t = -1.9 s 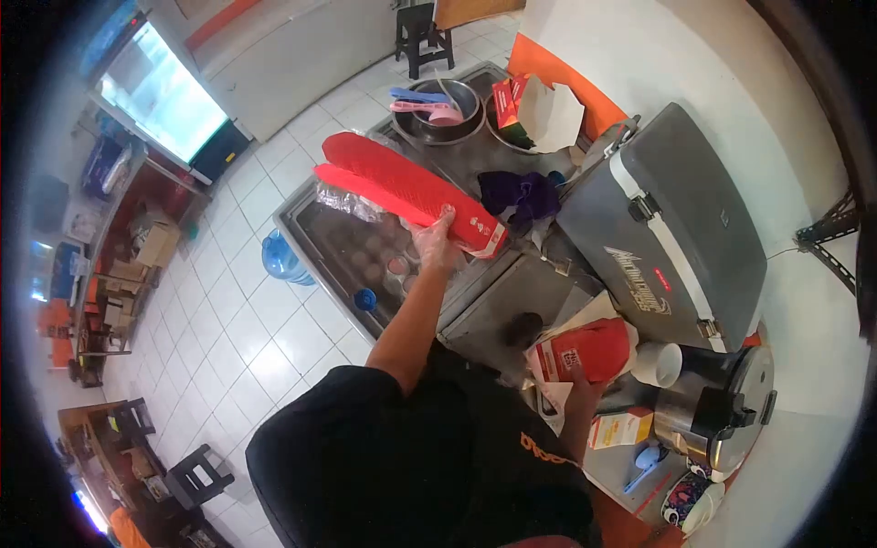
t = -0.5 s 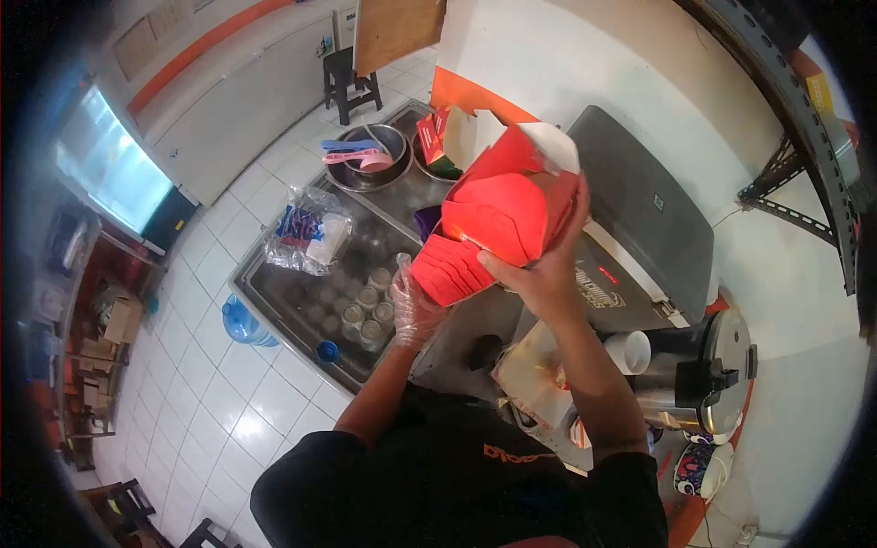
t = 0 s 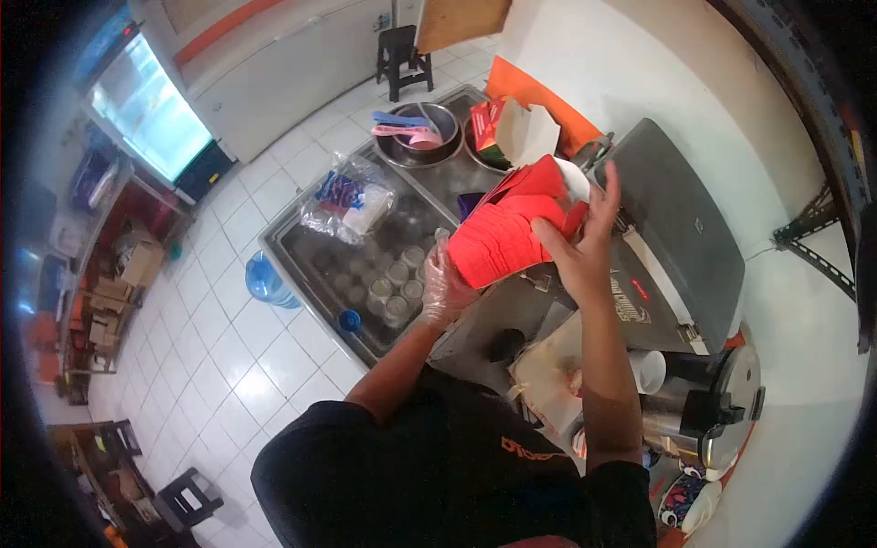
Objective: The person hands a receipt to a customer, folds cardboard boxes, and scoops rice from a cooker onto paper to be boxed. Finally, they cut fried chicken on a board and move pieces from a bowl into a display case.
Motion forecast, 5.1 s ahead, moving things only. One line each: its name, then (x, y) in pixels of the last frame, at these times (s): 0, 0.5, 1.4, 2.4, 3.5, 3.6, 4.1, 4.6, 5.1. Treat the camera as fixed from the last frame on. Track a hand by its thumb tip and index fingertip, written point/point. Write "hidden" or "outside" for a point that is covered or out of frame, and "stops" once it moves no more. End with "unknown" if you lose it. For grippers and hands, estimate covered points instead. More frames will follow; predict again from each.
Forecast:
stack of red cardboard boxes: (504, 236) (552, 257) hidden hidden hidden hidden hidden hidden hidden
grey cooler lid: (681, 230) (681, 230) (681, 230) (681, 230) (692, 222) (717, 225) (681, 221) (662, 261) (656, 265)
small red cup: hidden (583, 382) (583, 382) (583, 382) (583, 382) (583, 382) (583, 382) (580, 384) (618, 468)
left hand: (486, 277)/(440, 232) (516, 294)/(497, 254) unknown
right hand: (536, 223)/(609, 165) (502, 298)/(543, 266) unknown

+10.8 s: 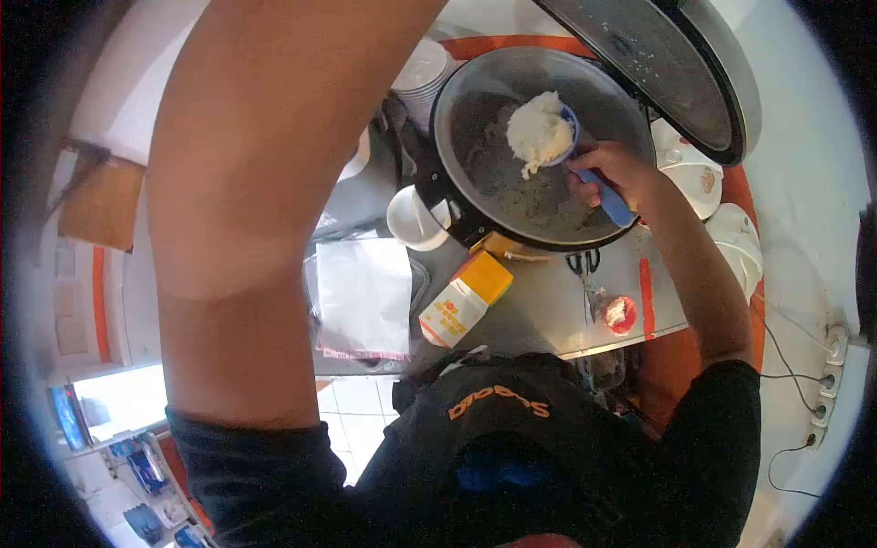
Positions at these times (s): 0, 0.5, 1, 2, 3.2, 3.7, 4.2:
large rice cooker lid: hidden hidden (607, 128) (559, 126) stops
blue rice scoop: (578, 158) (496, 229) (412, 304) (371, 304) (533, 297) stops
portion of white rice: (539, 132) (454, 201) (373, 275) hidden (368, 301) stops

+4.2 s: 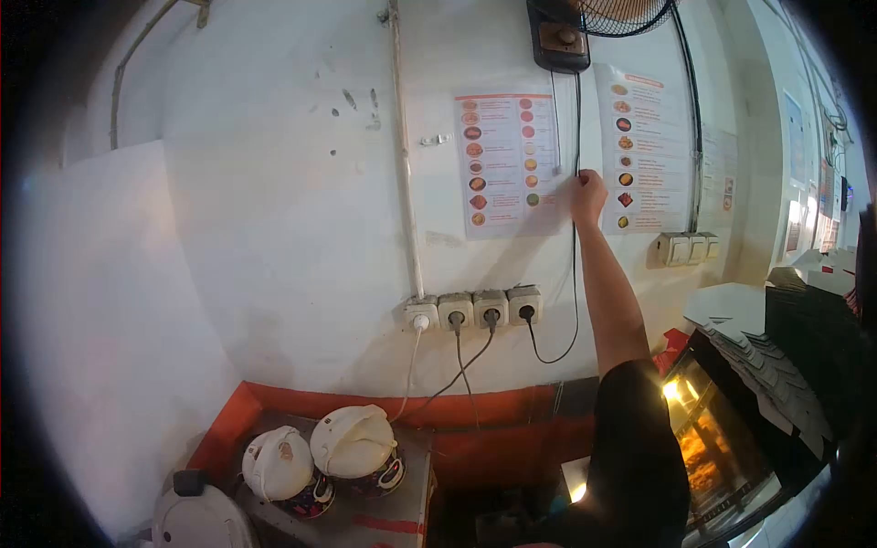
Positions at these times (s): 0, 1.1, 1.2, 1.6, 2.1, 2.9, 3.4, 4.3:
right hand: (578, 178)/(581, 174) outside outside outside unknown

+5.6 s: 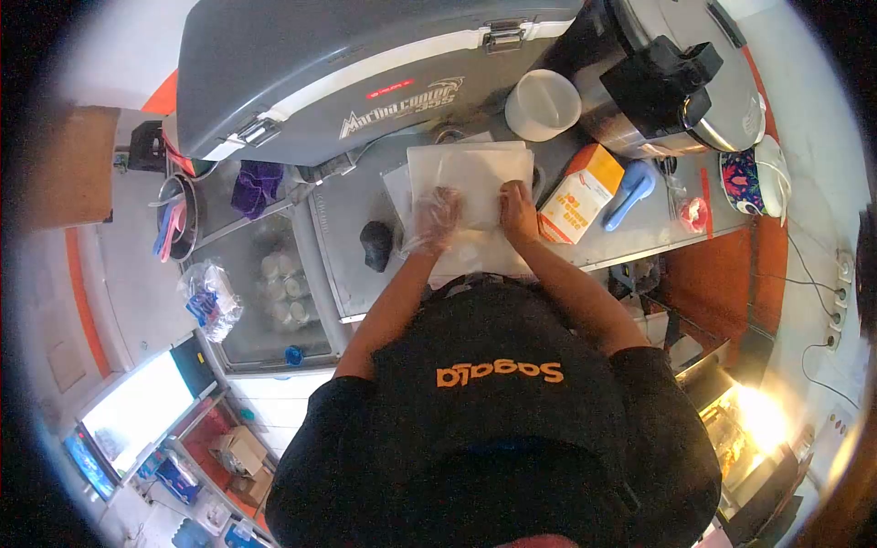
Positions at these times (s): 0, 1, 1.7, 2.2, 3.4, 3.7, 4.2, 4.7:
large rice cooker lid: (699, 71) (699, 71) (699, 71) (699, 71) (791, 68) hidden (801, 66) (803, 77)
blue rice scoop: (632, 192) (632, 192) (632, 192) (632, 192) (694, 78) (706, 48) (595, 83) (593, 97)
white wrapping paper sheet: (477, 208) (478, 214) (482, 210) (526, 229) (649, 217) stops
left hand: (442, 197)/(444, 194) (451, 218)/(449, 211) (465, 232)/(463, 222) (507, 244)/(516, 230) unknown
right hand: (503, 196)/(503, 188) (497, 194)/(507, 188) (469, 224)/(496, 196) (536, 234)/(531, 210) unknown

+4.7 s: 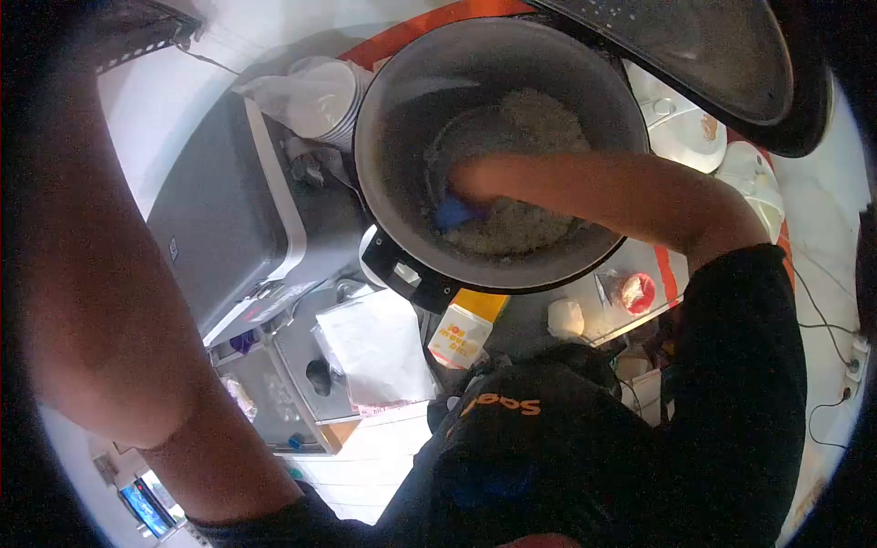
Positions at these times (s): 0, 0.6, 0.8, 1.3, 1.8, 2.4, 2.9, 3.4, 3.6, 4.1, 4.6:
large rice cooker lid: (706, 62) (701, 59) (702, 61) (694, 61) (690, 60) (694, 62) (635, 47) (599, 80) (580, 132) (473, 158) (473, 158)
blue rice scoop: (459, 211) (495, 217) (484, 206) (457, 178) (490, 222) (456, 197) (489, 210) (508, 201) (454, 349) (356, 372) (373, 369)
portion of white rice: hidden hidden hidden hidden hidden hidden (464, 220) (455, 158) (409, 290) hidden hidden
left hand: (112, 173)/(136, 134) (112, 219)/(129, 179) (115, 221)/(132, 184) (116, 231)/(132, 193) (118, 234)/(132, 200) (122, 226)/(137, 193) (105, 156)/(141, 101) outside (310, 148)/(339, 112) (272, 354)/(267, 329) (364, 369)/(355, 350)
right hand: (476, 192)/(471, 187) (511, 211)/(511, 209) (506, 200)/(479, 184) (490, 166)/(488, 161) (527, 213)/(523, 205) (486, 189)/(487, 184) (510, 217)/(503, 215) (507, 213)/(510, 218) (459, 350)/(460, 341) (388, 380)/(368, 363) (413, 377)/(383, 363)

